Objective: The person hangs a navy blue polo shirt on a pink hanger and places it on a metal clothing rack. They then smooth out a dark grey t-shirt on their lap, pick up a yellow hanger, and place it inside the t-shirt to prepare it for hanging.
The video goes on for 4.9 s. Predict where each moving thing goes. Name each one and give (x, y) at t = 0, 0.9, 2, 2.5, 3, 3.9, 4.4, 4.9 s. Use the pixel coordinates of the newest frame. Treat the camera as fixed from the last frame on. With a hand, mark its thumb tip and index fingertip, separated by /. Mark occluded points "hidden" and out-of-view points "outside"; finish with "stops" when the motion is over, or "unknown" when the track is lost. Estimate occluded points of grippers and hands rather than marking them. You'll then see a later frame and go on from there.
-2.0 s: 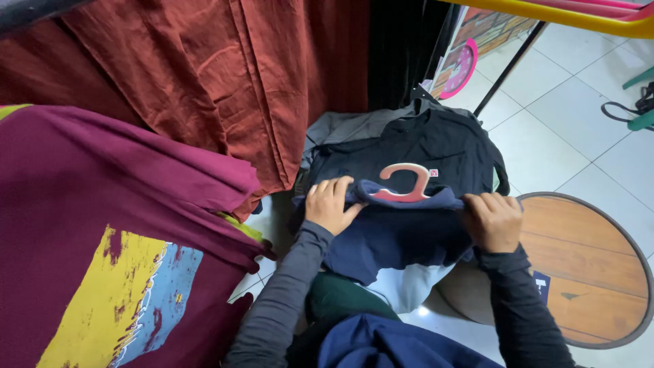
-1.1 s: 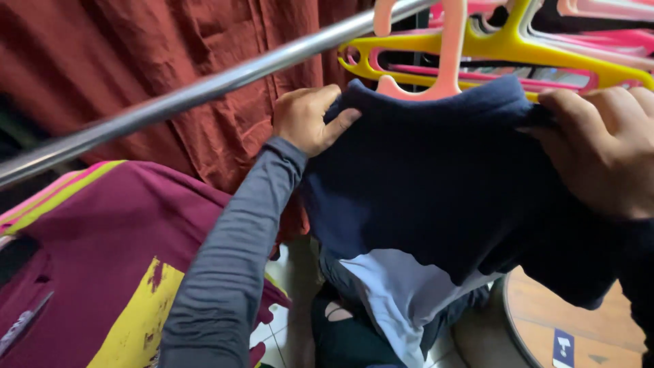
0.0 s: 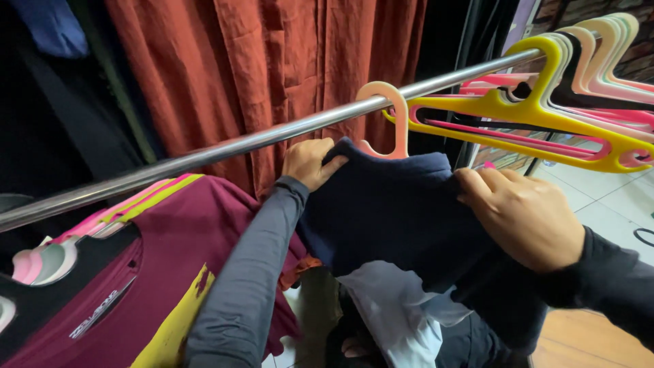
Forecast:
navy and light blue polo shirt: (399, 235) (370, 225) (372, 254) (360, 263) (349, 274) (326, 283) (303, 301) (268, 324)
pale pink plastic hanger: (399, 148) (358, 163) (359, 148) (339, 156) (320, 162) (284, 173) (254, 181) (210, 215)
left hand: (344, 158)/(326, 155) (453, 300)/(453, 261) (354, 293)/(359, 280) (323, 300)/(332, 289) (306, 302)/(322, 294) (261, 334)/(283, 320) outside/(241, 350) outside
right hand: (469, 196)/(472, 175) (445, 198)/(414, 199) (369, 144)/(359, 123) (350, 147)/(352, 142) (338, 152)/(340, 147) (303, 160)/(308, 158) (283, 164)/(289, 155) (255, 177)/(260, 168)

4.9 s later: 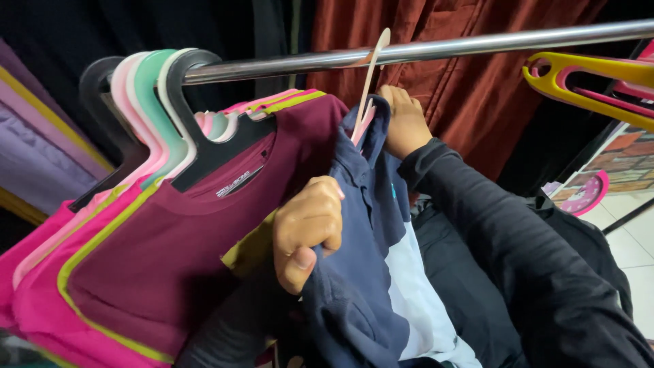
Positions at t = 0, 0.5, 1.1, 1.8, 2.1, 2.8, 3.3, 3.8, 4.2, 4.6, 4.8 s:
navy and light blue polo shirt: (366, 240) (330, 245) (299, 257) (272, 258) (260, 264) (254, 236) (220, 231) (248, 241) (252, 235) stops
pale pink plastic hanger: (361, 123) (303, 136) (258, 147) (232, 149) (231, 147) (219, 144) (221, 144) (214, 152) stops
left hand: (309, 259)/(327, 259) (231, 285)/(267, 273) (151, 303)/(210, 291) (97, 322)/(155, 304) (169, 294)/(149, 296) (249, 296)/(249, 243) (277, 261)/(281, 214) (228, 207)/(231, 207) (231, 196)/(228, 205) (233, 198)/(232, 209) (230, 194)/(235, 198)
right hand: (371, 112)/(377, 105) (335, 117)/(346, 109) (301, 124)/(311, 114) (303, 116)/(302, 99) (296, 118)/(301, 106) (288, 112)/(298, 103) (289, 116)/(298, 108) (299, 152)/(289, 126) (263, 195)/(262, 183) (262, 192)/(272, 190) (262, 189)/(270, 185)

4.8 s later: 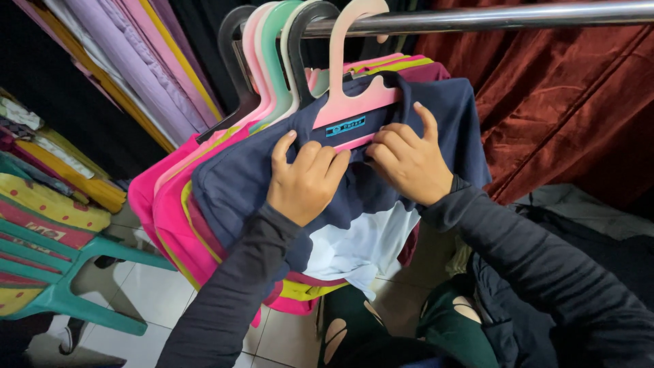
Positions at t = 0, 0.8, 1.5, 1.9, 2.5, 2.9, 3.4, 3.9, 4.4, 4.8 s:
left hand: (340, 149)/(343, 154) (303, 150)/(300, 116) (303, 159)/(300, 123) (293, 162)/(294, 122) (298, 181)/(293, 141) (307, 184)/(300, 144) (294, 185)/(291, 146) (299, 188)/(293, 146) (301, 207)/(316, 174) (314, 201)/(330, 176)
right hand: (367, 152)/(374, 149) (414, 99)/(418, 79) (403, 85)/(415, 79) (407, 90)/(420, 71) (404, 100)/(425, 51) (385, 113)/(415, 68) (389, 117)/(419, 68) (377, 130)/(410, 83) (346, 168)/(369, 122) (346, 169)/(367, 125)

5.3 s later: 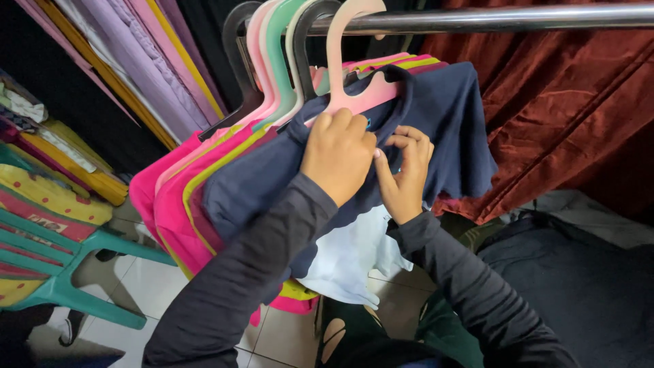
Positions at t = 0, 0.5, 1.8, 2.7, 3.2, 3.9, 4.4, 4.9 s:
navy and light blue polo shirt: (353, 199) (357, 197) (353, 193) (350, 198) (339, 199) stops
left hand: (380, 134)/(364, 138) (369, 145)/(356, 143) (359, 143)/(343, 146) (362, 150)/(348, 149) (323, 129)/(323, 144) (339, 139)/(329, 136) (352, 157)/(332, 146) (348, 152)/(332, 148)
right hand: (374, 149)/(385, 144) (370, 152)/(379, 148) (361, 161)/(369, 162) (356, 160)/(365, 159) (337, 167)/(347, 165) (341, 159)/(348, 152) (341, 162)/(350, 157) (342, 162)/(349, 160)

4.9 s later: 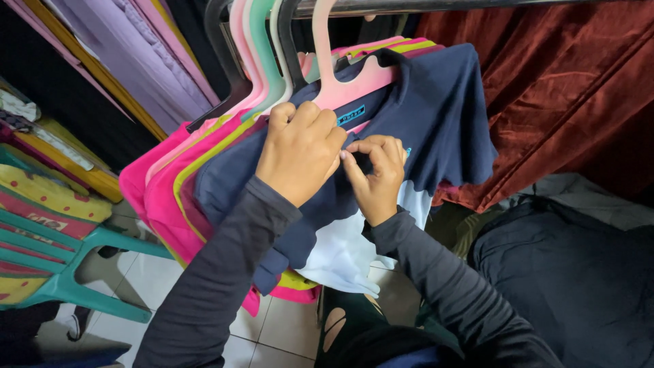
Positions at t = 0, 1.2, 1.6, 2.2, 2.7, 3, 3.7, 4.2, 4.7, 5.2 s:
navy and light blue polo shirt: (337, 191) (353, 192) (353, 194) (350, 202) (347, 179) (348, 171) (342, 170) stops
left hand: (346, 141)/(330, 137) (352, 127)/(348, 139) (356, 136)/(351, 141) (364, 144)/(354, 146) (372, 157)/(371, 153) (351, 176)/(353, 162) (357, 177)/(351, 177) (363, 185)/(355, 180) (356, 184)/(353, 180) (356, 186)/(356, 180)
right hand: (341, 151)/(348, 149) (356, 151)/(363, 148) (357, 154)/(365, 149) (357, 158)/(365, 157) (364, 162)/(372, 163) (357, 165)/(369, 161) (361, 177)/(367, 173) (360, 182)/(367, 177) (359, 184)/(364, 179) (362, 177)/(354, 165)

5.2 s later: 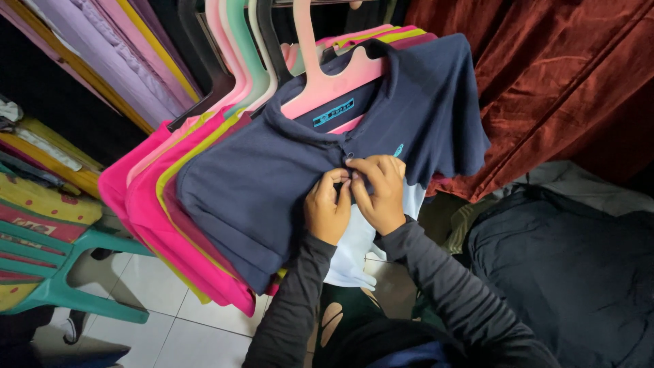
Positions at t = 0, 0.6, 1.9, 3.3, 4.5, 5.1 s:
left hand: (349, 182)/(348, 177) (349, 187)/(349, 178) (346, 187)/(345, 187) (351, 195)/(350, 195) (312, 232)/(322, 221) (325, 227)/(332, 217)
right hand: (354, 173)/(346, 161) (353, 140)/(354, 123) (343, 133)/(345, 128) (349, 201)/(362, 145) (394, 188)/(374, 180) (378, 196)/(362, 188)

